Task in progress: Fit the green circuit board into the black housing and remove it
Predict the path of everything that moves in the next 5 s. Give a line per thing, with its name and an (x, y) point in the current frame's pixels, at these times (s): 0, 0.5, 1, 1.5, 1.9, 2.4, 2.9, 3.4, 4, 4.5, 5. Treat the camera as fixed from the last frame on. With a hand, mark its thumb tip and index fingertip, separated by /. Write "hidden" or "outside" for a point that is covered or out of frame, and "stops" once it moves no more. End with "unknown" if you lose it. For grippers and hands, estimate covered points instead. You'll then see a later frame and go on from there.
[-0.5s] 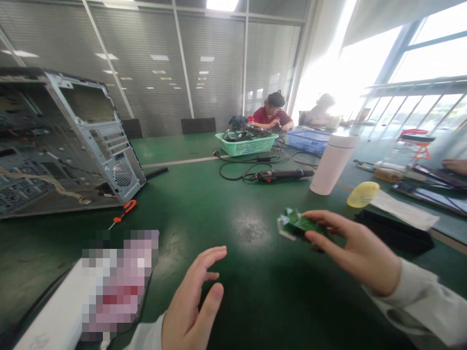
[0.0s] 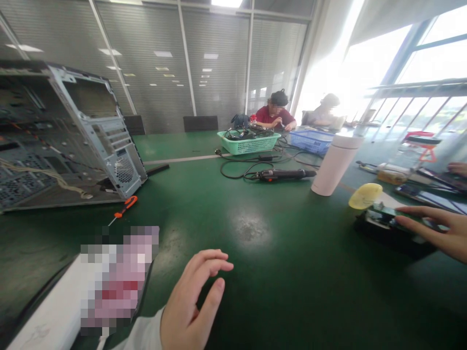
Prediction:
green circuit board with display: (390, 217) (397, 217) (416, 229) (300, 243) (235, 255) (251, 268) (247, 243) (245, 262) (241, 271) (212, 249) (210, 253)
black plastic housing: (395, 236) (395, 236) (414, 239) (300, 246) (236, 259) (251, 270) (243, 255) (246, 264) (249, 268) (252, 250) (267, 238)
left hand: (217, 278)/(233, 273) (217, 277)/(233, 275) (217, 277)/(232, 275) (221, 281)/(227, 257) (222, 272)/(217, 253) (209, 268)/(215, 291) (204, 266)/(207, 242) (223, 273)/(223, 259) (229, 285)/(229, 253) (198, 257)/(210, 252) (195, 253)/(220, 256)
right hand: (394, 221)/(393, 214) (398, 219)/(394, 220) (409, 235)/(409, 224) (305, 253)/(294, 228) (240, 265)/(236, 243) (244, 242)/(247, 279) (249, 254)/(248, 247) (245, 277)/(242, 253) (241, 293)/(237, 253) (254, 267)/(249, 222) (269, 214)/(259, 228)

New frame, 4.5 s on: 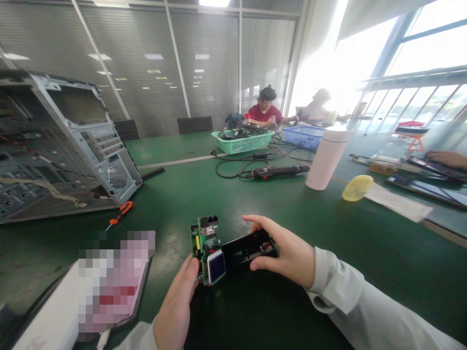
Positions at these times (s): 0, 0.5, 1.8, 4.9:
green circuit board with display: (207, 250) (205, 254) (208, 246) (398, 210)
black plastic housing: (247, 249) (260, 235) (381, 224) (399, 225)
left hand: (193, 259)/(206, 253) (190, 256)/(216, 257) (195, 254)/(210, 260) (202, 262)/(218, 260)
right hand: (249, 266)/(243, 221) (261, 212)/(253, 227) (382, 229)/(380, 209) (396, 208)/(391, 206)

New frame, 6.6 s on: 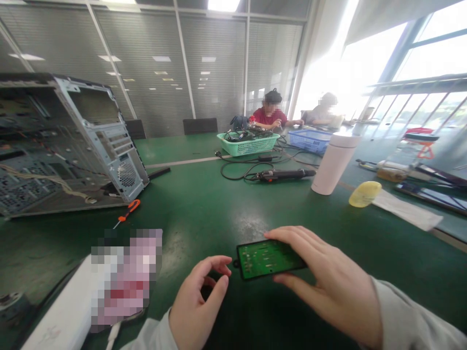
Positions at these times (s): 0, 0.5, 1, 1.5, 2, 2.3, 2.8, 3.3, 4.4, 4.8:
green circuit board with display: (270, 258) (259, 245) (252, 236) (246, 258) (245, 262) (243, 269) (215, 250) (210, 249) (212, 241) (229, 254)
black plastic housing: (270, 261) (244, 257) (253, 237) (249, 260) (254, 263) (254, 266) (254, 264) (268, 233) (387, 225) (402, 230)
left hand: (225, 274)/(230, 263) (222, 271)/(224, 269) (220, 271)/(220, 256) (223, 270)/(225, 251) (221, 272)/(223, 260) (233, 282)/(228, 253) (203, 251)/(215, 252) (201, 247)/(220, 262) (204, 252)/(216, 250) (231, 274)/(221, 251)
right hand: (277, 268)/(266, 241) (242, 249)/(250, 255) (258, 228)/(244, 240) (247, 275)/(249, 253) (244, 282)/(241, 243) (243, 288)/(239, 251) (254, 291)/(243, 236) (268, 214)/(262, 236) (378, 229)/(384, 213) (341, 234)/(338, 202)

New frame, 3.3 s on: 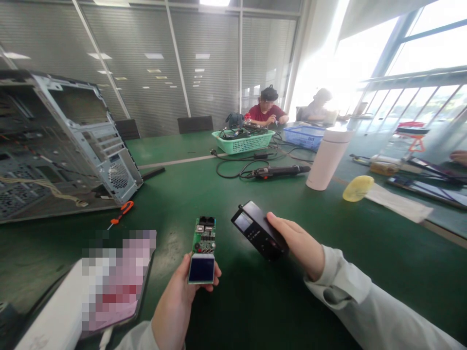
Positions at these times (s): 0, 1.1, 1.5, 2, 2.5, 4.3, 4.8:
green circuit board with display: (204, 250) (205, 242) (222, 254) (228, 275) (239, 261) (392, 207) (393, 209)
black plastic housing: (260, 231) (378, 219) (390, 224) stops
left hand: (194, 248)/(213, 263) (196, 253)/(209, 250) (224, 274)/(215, 252) (223, 286)/(225, 261) (220, 287)/(208, 243) (213, 275)/(223, 262) (215, 276)/(224, 262)
right hand: (261, 212)/(256, 234) (370, 223)/(376, 207) (333, 230)/(330, 198) (221, 292)/(222, 254) (244, 245)/(237, 258) (391, 213)/(390, 205) (391, 219)/(398, 207)

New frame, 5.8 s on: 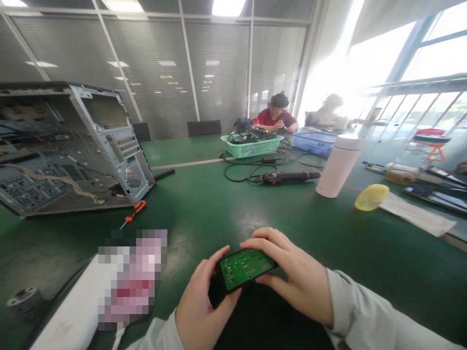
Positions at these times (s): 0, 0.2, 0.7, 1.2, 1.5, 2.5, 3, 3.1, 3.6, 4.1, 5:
green circuit board with display: (247, 266) (242, 261) (262, 243) (250, 248) (250, 260) (250, 267) (245, 266) (237, 258) (217, 258) (212, 251) (217, 243)
black plastic housing: (247, 269) (243, 263) (264, 244) (253, 255) (253, 262) (257, 266) (264, 260) (267, 254) (264, 246) (275, 234) (389, 231)
left hand: (232, 281)/(228, 248) (228, 276)/(223, 248) (220, 268)/(233, 257) (221, 270)/(220, 243) (229, 275)/(228, 256) (227, 280)/(232, 265) (230, 283)/(230, 258) (222, 281)/(222, 255) (210, 251)/(218, 260) (203, 246)/(209, 254) (207, 252)/(211, 247)
right hand: (261, 271)/(242, 248) (253, 267)/(241, 245) (260, 230)/(260, 257) (257, 260)/(253, 243) (258, 270)/(247, 246) (251, 285)/(245, 250) (255, 284)/(248, 226) (257, 278)/(250, 223) (262, 250)/(257, 234) (271, 225)/(254, 245) (385, 235)/(384, 219)

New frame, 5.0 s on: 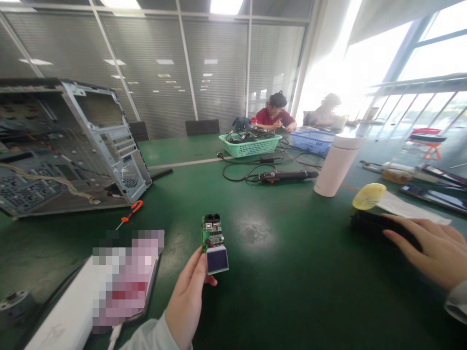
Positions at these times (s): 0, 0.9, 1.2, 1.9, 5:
green circuit board with display: (215, 243) (232, 267) (238, 275) (268, 247) hidden
black plastic housing: (385, 229) (393, 235) (393, 235) (393, 235) hidden
left hand: (203, 253)/(208, 247) (227, 280)/(227, 259) (229, 287)/(233, 259) (221, 280)/(223, 249) unknown
right hand: (382, 233)/(380, 217) (260, 281)/(248, 241) (230, 295)/(234, 263) (266, 221)/(258, 250) unknown

